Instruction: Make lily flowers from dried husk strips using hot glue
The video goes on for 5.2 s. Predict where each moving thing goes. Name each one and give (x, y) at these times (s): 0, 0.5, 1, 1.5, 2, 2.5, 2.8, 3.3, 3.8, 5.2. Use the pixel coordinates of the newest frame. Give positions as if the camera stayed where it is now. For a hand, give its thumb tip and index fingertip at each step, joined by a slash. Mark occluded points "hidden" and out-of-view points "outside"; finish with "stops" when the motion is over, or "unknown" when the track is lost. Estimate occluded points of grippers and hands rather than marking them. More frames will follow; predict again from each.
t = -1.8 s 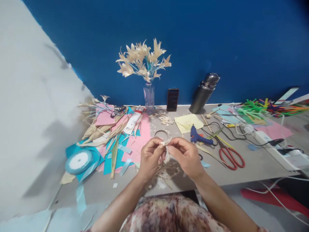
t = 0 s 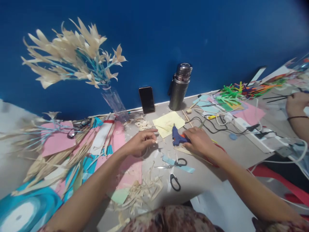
blue hot glue gun: (179, 138) (204, 123) (199, 144) (197, 145) (197, 144) (198, 145) (198, 145) (183, 135) (175, 137) (175, 137)
small partly made husk lily: (156, 142) (160, 141) (162, 139) (166, 142) (166, 143) (165, 144) (166, 144) (160, 145) (161, 158) (159, 158)
left hand: (156, 141)/(154, 146) (159, 140)/(157, 143) (159, 137)/(160, 141) (163, 140)/(165, 145) (164, 141)/(165, 147) (164, 142)/(164, 148) (163, 142)/(164, 147) (160, 144)/(159, 149) (160, 159)/(159, 163) (152, 161)/(154, 170)
right hand: (184, 143)/(185, 138) (202, 130)/(198, 127) (201, 157)/(191, 152) (199, 160)/(189, 154) (198, 160)/(191, 157) (199, 160)/(192, 159) (199, 160)/(192, 158) (185, 140)/(184, 137) (166, 157)/(164, 157) (163, 162)/(161, 161)

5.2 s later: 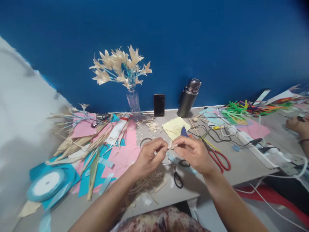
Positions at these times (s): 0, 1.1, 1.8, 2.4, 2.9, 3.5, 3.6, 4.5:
small partly made husk lily: (170, 146) (165, 142) (167, 146) (171, 148) (168, 150) (168, 149) (168, 149) (148, 143)
left hand: (165, 147)/(166, 154) (162, 145)/(160, 151) (161, 148)/(164, 153) (161, 150)/(163, 144) (164, 153)/(166, 152) (163, 152)/(167, 153) (160, 152)/(165, 149) (150, 151)/(147, 154)
right hand: (174, 148)/(172, 148) (169, 144)/(168, 141) (174, 147)/(173, 147) (175, 150)/(174, 151) (172, 151)/(171, 153) (171, 150)/(171, 154) (171, 150)/(171, 153) (159, 163)/(157, 167)

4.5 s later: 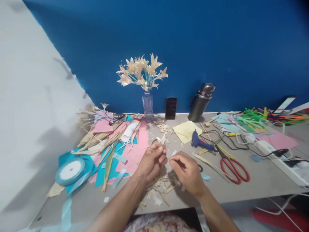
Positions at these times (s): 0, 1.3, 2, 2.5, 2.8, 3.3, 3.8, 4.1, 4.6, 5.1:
small partly made husk lily: (162, 140) (147, 132) (147, 133) (150, 139) (151, 142) (152, 142) (155, 140) (155, 141) (155, 142) (155, 138)
small dried husk petal: hidden hidden (167, 128) (155, 139) (155, 142) (157, 142) (157, 138) stops
left hand: (165, 147)/(161, 150) (149, 137)/(146, 140) (149, 137)/(147, 140) (150, 138)/(147, 140) (153, 141)/(150, 142) (153, 142)/(150, 143) (155, 142)/(155, 146) (156, 144)/(155, 146) stops
right hand: (172, 160)/(170, 164) (165, 127)/(167, 126) (165, 125)/(166, 126) (156, 141)/(158, 142) (155, 146)/(157, 145) (161, 143)/(157, 141) (158, 139)/(159, 140) stops

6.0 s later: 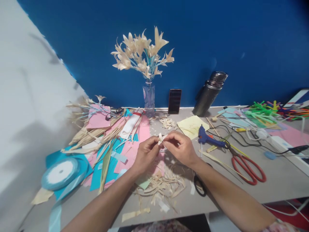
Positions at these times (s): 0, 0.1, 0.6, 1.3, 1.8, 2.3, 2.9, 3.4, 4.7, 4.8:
blue hot glue gun: (207, 138) (207, 138) (207, 138) (207, 138) (207, 138) (207, 138) (207, 138) (207, 138) (215, 131) (228, 126)
small partly made husk lily: (160, 138) (160, 138) (161, 138) (161, 136) (157, 136) (161, 138) (159, 135) (173, 141) (184, 118) (183, 117)
left hand: (163, 143)/(163, 149) (163, 143)/(163, 149) (163, 144)/(163, 148) (162, 142)/(163, 149) (160, 138)/(160, 143) (161, 144)/(162, 148) (167, 144)/(165, 149) (180, 146)/(175, 151) (184, 122)/(183, 121) (184, 122)/(183, 122)
right hand: (164, 142)/(164, 144) (164, 142)/(165, 145) (165, 141)/(165, 146) (167, 140)/(166, 143) (162, 144)/(162, 147) (167, 145)/(165, 142) (176, 147)/(171, 149) (186, 156)/(178, 144) (218, 133)/(214, 132) (230, 128)/(223, 130)

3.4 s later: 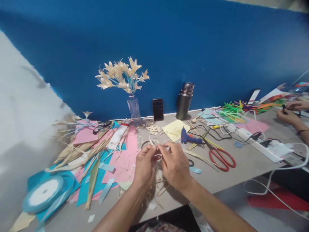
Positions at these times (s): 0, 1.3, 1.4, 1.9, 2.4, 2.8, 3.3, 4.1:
blue hot glue gun: (188, 138) (193, 131) (202, 125) (205, 126) (201, 128) (201, 127) (200, 127) (186, 136)
small partly made husk lily: (152, 143) (166, 123) (166, 123) (171, 117) (172, 118) (173, 119) (173, 119) (173, 116)
left hand: (158, 146)/(155, 152) (167, 127)/(166, 127) (167, 127)/(166, 127) (175, 120)/(170, 123) (177, 121)/(173, 123) stops
right hand: (164, 154)/(157, 145) (195, 132)/(193, 132) (203, 127)/(199, 129) (208, 127)/(200, 131) (203, 130)/(196, 134) (204, 129)/(197, 135) (203, 129)/(196, 136) (190, 140)/(188, 138)

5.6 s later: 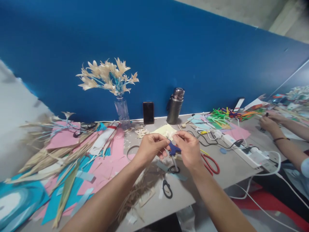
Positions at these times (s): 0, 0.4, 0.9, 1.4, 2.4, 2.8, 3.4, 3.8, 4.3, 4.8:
small partly made husk lily: (168, 137) (168, 138) (168, 138) (168, 138) (168, 138) (168, 138) (174, 141) (176, 142) (175, 143) (169, 137)
left hand: (172, 142)/(168, 145) (171, 141)/(167, 144) (170, 142)/(166, 144) (169, 142)/(166, 145) (170, 142)/(168, 147) (170, 143)/(167, 147) (179, 150)/(173, 150) (179, 151)/(175, 147) (178, 148)/(175, 148) (171, 141)/(168, 145)
right hand: (173, 135)/(174, 136) (174, 136)/(175, 136) (172, 137)/(173, 137) (172, 136)/(173, 138) (170, 137)/(171, 140) (171, 138)/(171, 139) (179, 141)/(176, 142) (179, 142)/(178, 144) (179, 143)/(177, 145) (184, 145)/(182, 147)

